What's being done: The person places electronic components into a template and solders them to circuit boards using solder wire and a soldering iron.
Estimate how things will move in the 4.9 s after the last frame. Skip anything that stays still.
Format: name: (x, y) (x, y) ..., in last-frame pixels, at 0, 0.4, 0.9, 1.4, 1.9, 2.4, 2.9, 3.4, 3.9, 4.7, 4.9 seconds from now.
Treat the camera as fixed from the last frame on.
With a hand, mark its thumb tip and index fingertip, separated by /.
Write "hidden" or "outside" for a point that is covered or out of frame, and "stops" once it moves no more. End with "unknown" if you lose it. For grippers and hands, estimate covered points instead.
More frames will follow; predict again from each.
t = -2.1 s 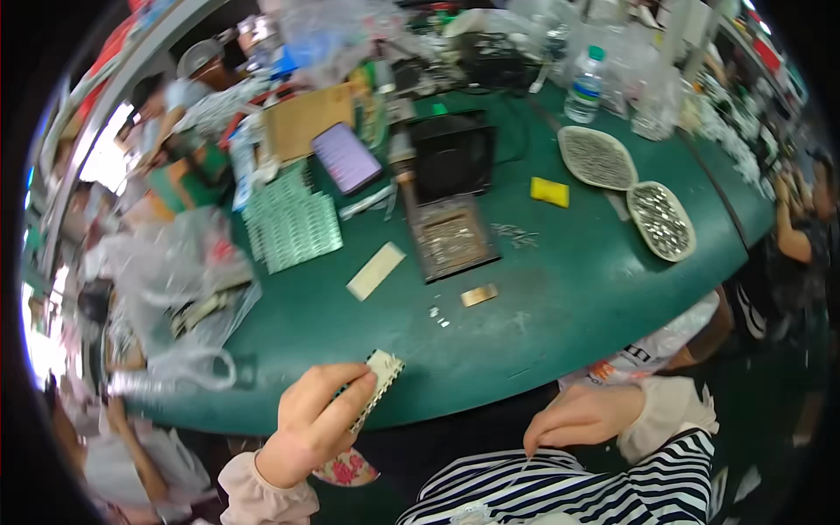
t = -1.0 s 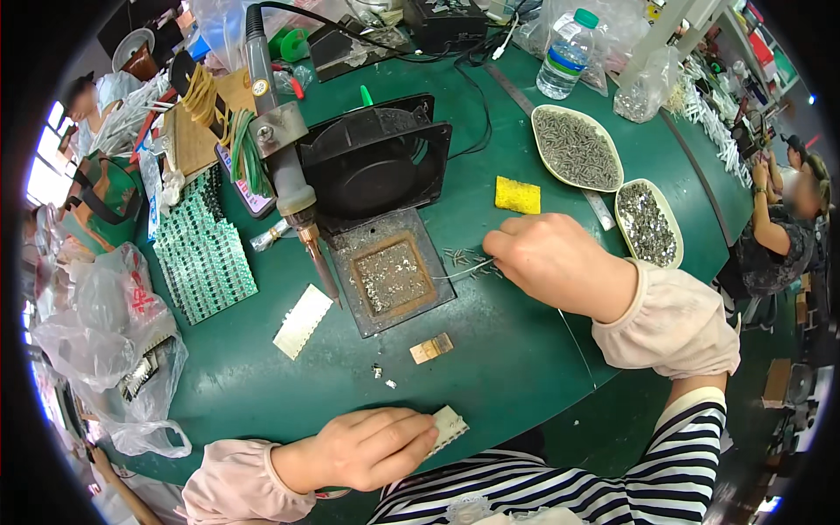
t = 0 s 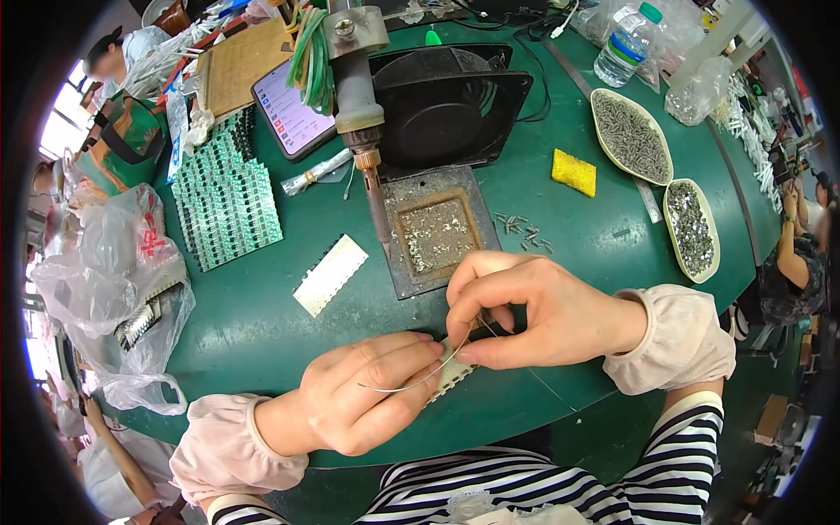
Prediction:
green and cream circuit board strip: (446, 371) (442, 380) (458, 390) (357, 517) outside outside outside outside outside outside outside
thin silver solder wire: (458, 346) (466, 349) (486, 352) (465, 312) (421, 411) (391, 472) (397, 465) (396, 469) (404, 466) (408, 486) (406, 482)
left hand: (428, 374)/(425, 367) (425, 391)/(428, 371) (436, 406)/(441, 387) (368, 523)/(359, 514) outside outside outside outside outside outside outside
right hand: (472, 361)/(458, 344) (473, 363)/(463, 347) (488, 379)/(475, 360) (520, 327)/(514, 317) (438, 443)/(424, 441) (406, 473)/(405, 470) (406, 469)/(407, 461) (407, 473)/(406, 465) (411, 470)/(409, 460) (412, 484)/(405, 482) (411, 481)/(406, 479)

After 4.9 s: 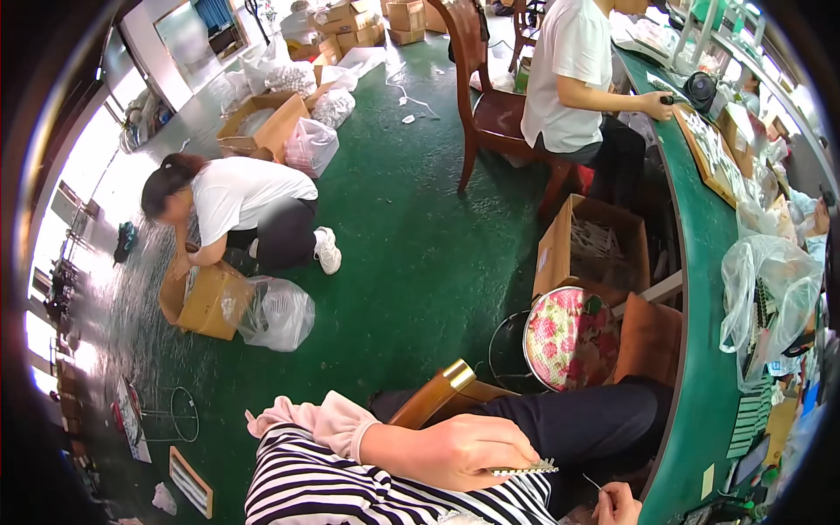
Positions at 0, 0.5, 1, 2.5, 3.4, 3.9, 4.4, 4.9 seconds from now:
thin silver solder wire: (596, 484) (592, 492) (590, 489) (595, 484) (596, 482) (599, 482) (606, 496) (612, 506)
left hand: (509, 476)/(530, 463) (508, 477)/(529, 468) (509, 475)/(528, 465) (512, 479)/(528, 469) (510, 485)/(524, 477) (513, 487)/(521, 480) (509, 481)/(526, 476) (524, 473)/(542, 465)
right hand: (604, 494)/(603, 489) (599, 499)/(601, 493) (596, 497)/(600, 490) (601, 493)/(604, 488) (602, 492)/(604, 488) (603, 493)/(605, 490) (609, 509)/(607, 511) (615, 517)/(614, 515)

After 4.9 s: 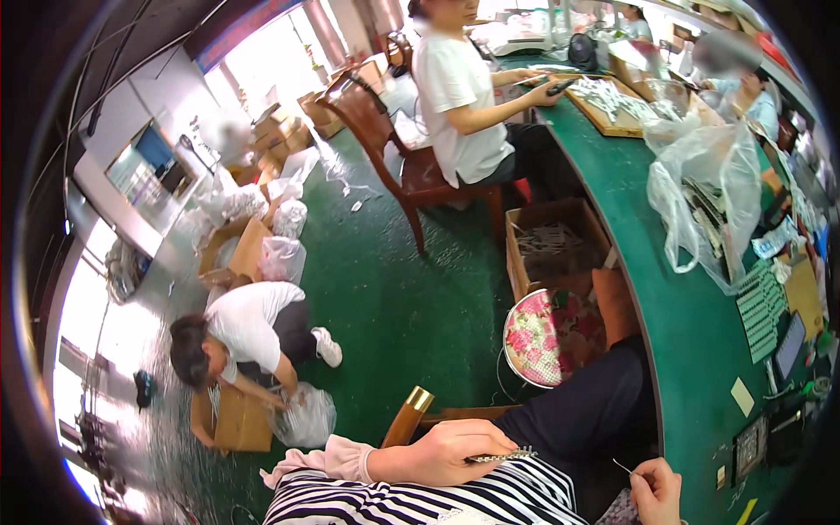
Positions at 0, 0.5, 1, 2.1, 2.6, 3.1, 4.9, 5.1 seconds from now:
green and cream circuit board strip: (501, 455) (571, 414) (688, 435) (752, 425) (760, 421) hidden (741, 442) (724, 460)
thin silver solder wire: (626, 469) (623, 480) (664, 464) (761, 451) (763, 450) (763, 450) (739, 508) (727, 515)
left hand: (499, 463)/(509, 451) (569, 420)/(581, 414) (688, 439)/(690, 433) (754, 426)/(753, 425) (761, 421)/(760, 419) unknown
right hand: (634, 477)/(633, 476) (628, 490)/(637, 489) (667, 477)/(677, 478) (757, 460)/(757, 467) (761, 456)/(760, 465) (762, 456)/(760, 464) (755, 497)/(757, 499) (740, 506)/(744, 506)

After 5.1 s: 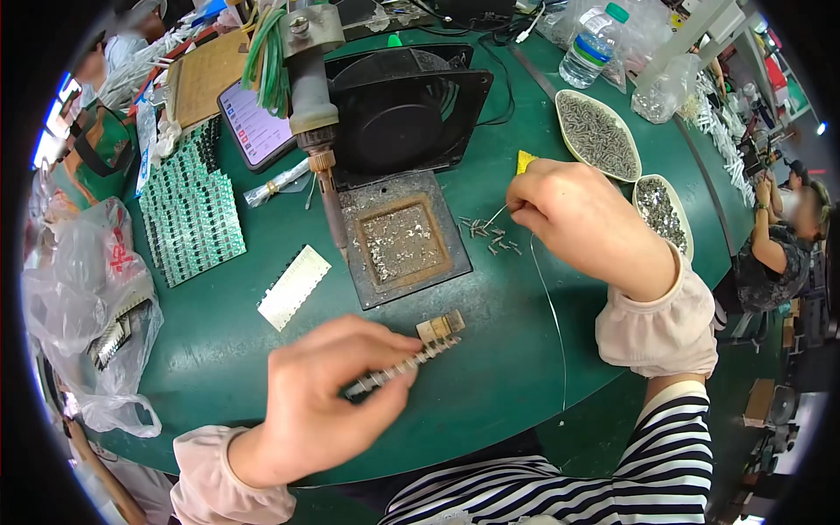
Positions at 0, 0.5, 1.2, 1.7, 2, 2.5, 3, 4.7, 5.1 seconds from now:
green and cream circuit board strip: (400, 367) (444, 364) (427, 329) (402, 411) (391, 446) (389, 425) (394, 422) (360, 413) (330, 430)
thin silver solder wire: (533, 249) (515, 262) (478, 296) hidden hidden hidden hidden hidden (472, 182)
left hand: (396, 371)/(400, 357) (410, 382)/(426, 362) (394, 378)/(400, 358) (439, 495)/(436, 487) (436, 476)/(424, 460) (429, 456)/(420, 436) (432, 454)/(423, 436) (378, 450)/(359, 449) (327, 466)/(313, 448)
right hand: (524, 215)/(527, 205) (504, 217)/(507, 211) (464, 263)/(463, 247) unknown

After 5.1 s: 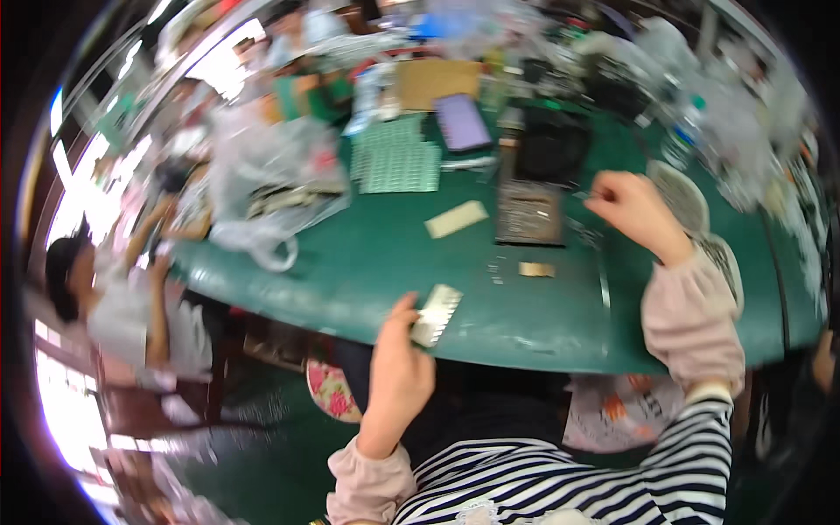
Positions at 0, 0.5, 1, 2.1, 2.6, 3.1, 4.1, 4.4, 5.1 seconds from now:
green and cream circuit board strip: (436, 315) (435, 315) (435, 315) (435, 315) (435, 315) (442, 310) (520, 264) (518, 271) (518, 304)
thin silver solder wire: (587, 199) (584, 204) (587, 207) (595, 224) (608, 222) (607, 260) (552, 254) (541, 264) hidden
left hand: (413, 341)/(419, 315) (582, 284)/(573, 249) (586, 241)/(584, 238) (559, 338)/(566, 327) (572, 270)/(580, 256) (438, 343)/(434, 320) (494, 274)/(503, 259) (498, 281)/(504, 266) (494, 343)/(492, 326)
right hand: (597, 206)/(607, 202) (598, 212)/(606, 203) (604, 214)/(610, 208) (606, 227)/(617, 221) (623, 223)/(632, 213) (607, 237)/(613, 231) (540, 258)/(539, 252) (539, 266)/(541, 261) (539, 304)/(537, 292)

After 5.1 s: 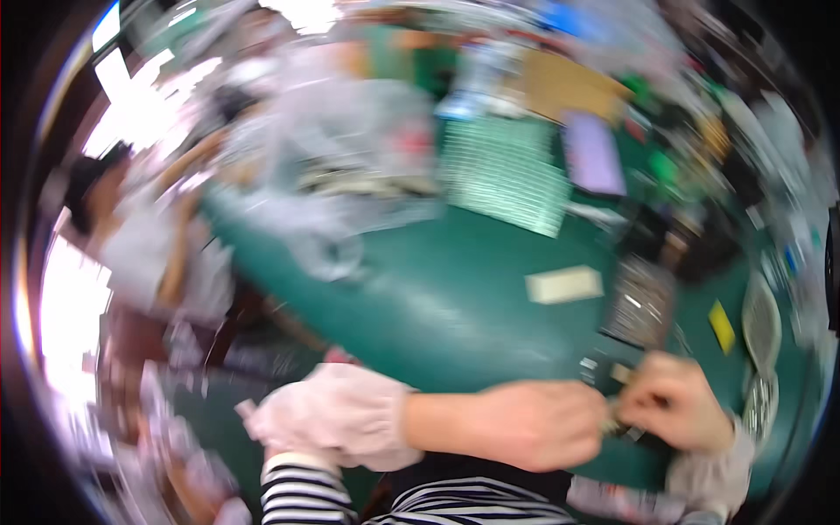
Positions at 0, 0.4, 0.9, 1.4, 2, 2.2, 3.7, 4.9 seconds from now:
green and cream circuit board strip: (610, 420) (552, 416) (486, 406) (486, 396) (495, 399) (492, 397) (488, 434) (496, 432)
left hand: (569, 451)/(576, 435) (516, 472)/(507, 469) (493, 378)/(487, 366) (491, 372)/(491, 357) (503, 377)/(500, 363) (501, 376)/(498, 361) (512, 416)/(506, 413) (497, 420)/(494, 415)
right hand: (626, 418)/(630, 407) (614, 427)/(615, 422) (539, 464)/(544, 456) (540, 451)/(545, 442) (540, 444)/(546, 440) (543, 444)/(552, 442) (558, 462)/(571, 458) (571, 473)/(573, 471)

